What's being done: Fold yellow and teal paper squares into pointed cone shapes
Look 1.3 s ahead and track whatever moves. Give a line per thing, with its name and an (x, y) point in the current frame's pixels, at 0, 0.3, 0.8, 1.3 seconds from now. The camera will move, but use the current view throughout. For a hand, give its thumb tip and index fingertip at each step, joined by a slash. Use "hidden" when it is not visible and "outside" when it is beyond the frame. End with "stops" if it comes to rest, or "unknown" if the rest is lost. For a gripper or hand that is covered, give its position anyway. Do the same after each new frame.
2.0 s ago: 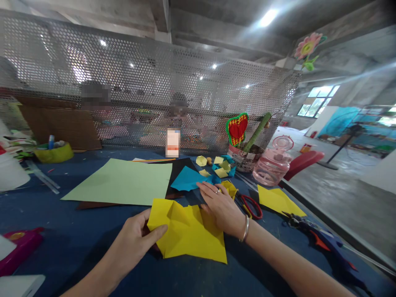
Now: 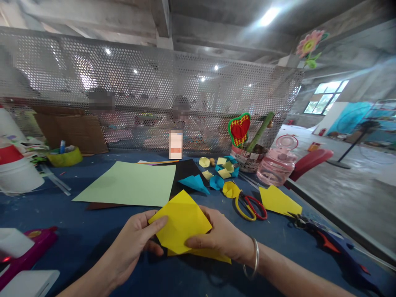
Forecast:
creased yellow paper square: (181, 221) (180, 225) (183, 214) (191, 254)
left hand: (173, 215)/(177, 217) (175, 214)/(178, 216) (170, 214)/(173, 219) (158, 257)/(185, 245)
right hand: (187, 247)/(182, 219) (189, 241)/(186, 218) (194, 218)/(193, 221) (205, 236)/(197, 241)

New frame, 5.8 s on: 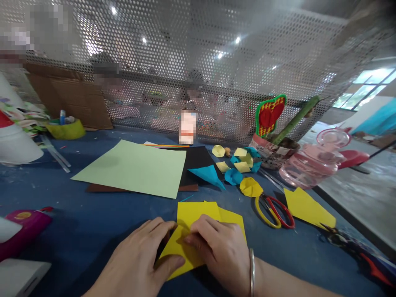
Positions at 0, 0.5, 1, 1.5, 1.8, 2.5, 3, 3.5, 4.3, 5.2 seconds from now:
creased yellow paper square: (182, 248) (190, 243) (189, 244) (188, 248) (186, 259) (187, 267) (185, 265) (190, 269) (185, 254) (188, 252)
left hand: (177, 248)/(177, 230) (174, 256)/(179, 274) (178, 251)/(176, 261) (186, 244)/(188, 228) (186, 246)/(180, 272) (183, 274)/(191, 267) (196, 285)/(192, 295) (186, 288)/outside (180, 275)/outside (187, 267)/(178, 293)
right hand: (187, 234)/(193, 239) (186, 288)/(193, 223) (190, 259)/(195, 257) (192, 252)/(208, 264) (193, 248)/(199, 257) (191, 256)/(192, 255) (198, 255)/(211, 274) outside (198, 278)/(227, 279) (195, 273)/(216, 284)

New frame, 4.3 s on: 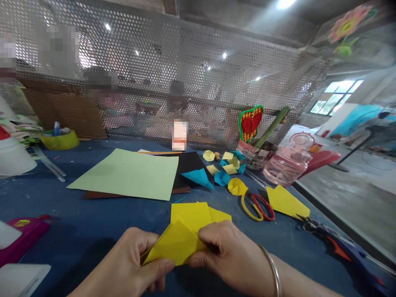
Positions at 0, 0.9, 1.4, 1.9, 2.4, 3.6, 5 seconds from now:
creased yellow paper square: (178, 244) (180, 242) (174, 223) (184, 244) (188, 240) (192, 220) (187, 244)
left hand: (173, 262)/(165, 282) (179, 254)/(172, 278) (169, 235)/(160, 253) (181, 257)/(175, 277) (173, 249)/(164, 276) (168, 231)/(149, 258) (154, 248)/(177, 234)
right hand: (189, 263)/(213, 260) (186, 259)/(203, 266) (201, 229)/(208, 236) (181, 268)/(184, 269) (191, 261)/(192, 263) (208, 223)/(203, 233) (213, 232)/(205, 242)

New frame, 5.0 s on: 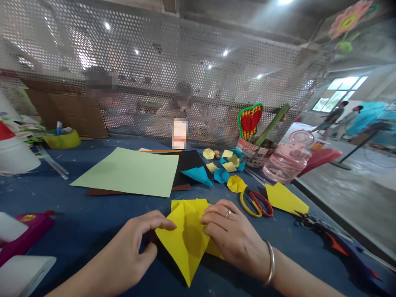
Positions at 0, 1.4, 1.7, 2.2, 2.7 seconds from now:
left hand: (155, 241)/(176, 228) (176, 232)/(173, 236) (170, 230)/(173, 225) (165, 237)/(180, 236) (166, 238)/(183, 234)
right hand: (211, 226)/(204, 236) (193, 231)/(204, 245) (193, 232)/(201, 240) (198, 231)/(206, 242) (201, 236)/(203, 246)

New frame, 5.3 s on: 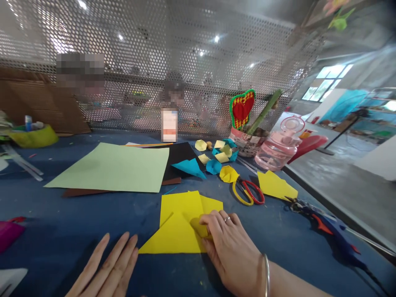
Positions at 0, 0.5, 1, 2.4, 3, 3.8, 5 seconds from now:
creased yellow paper square: (176, 236) (175, 239) (173, 242) (176, 231) (185, 237) (190, 245) (186, 238)
right hand: (207, 237)/(201, 229) (187, 233)/(187, 210) (185, 250)/(166, 232) (192, 243)/(190, 247) (202, 240)/(190, 242) (200, 270)/(201, 264) (203, 252)/(195, 254)

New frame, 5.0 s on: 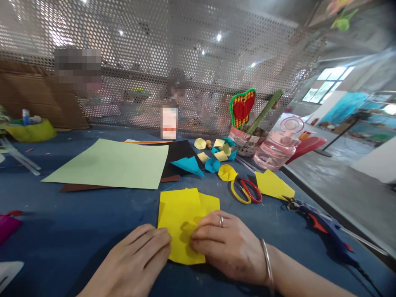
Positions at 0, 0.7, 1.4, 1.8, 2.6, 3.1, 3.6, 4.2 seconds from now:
creased yellow paper square: (183, 234) (178, 227) (175, 224) (179, 225) (181, 230) (177, 238) (176, 227) (176, 227)
left hand: (166, 256)/(176, 250) (174, 256)/(182, 258) (171, 264)/(185, 255) (177, 273)/(186, 253) (157, 255)/(178, 246) (159, 256)/(179, 248) (152, 256)/(176, 247) (165, 254)/(172, 257)
right hand: (200, 248)/(192, 250) (185, 241)/(196, 241) (187, 239)/(194, 233) (194, 228)/(192, 199) (202, 247)/(190, 242) (188, 264)/(188, 261) (181, 248)/(194, 249) (186, 242)/(190, 237)

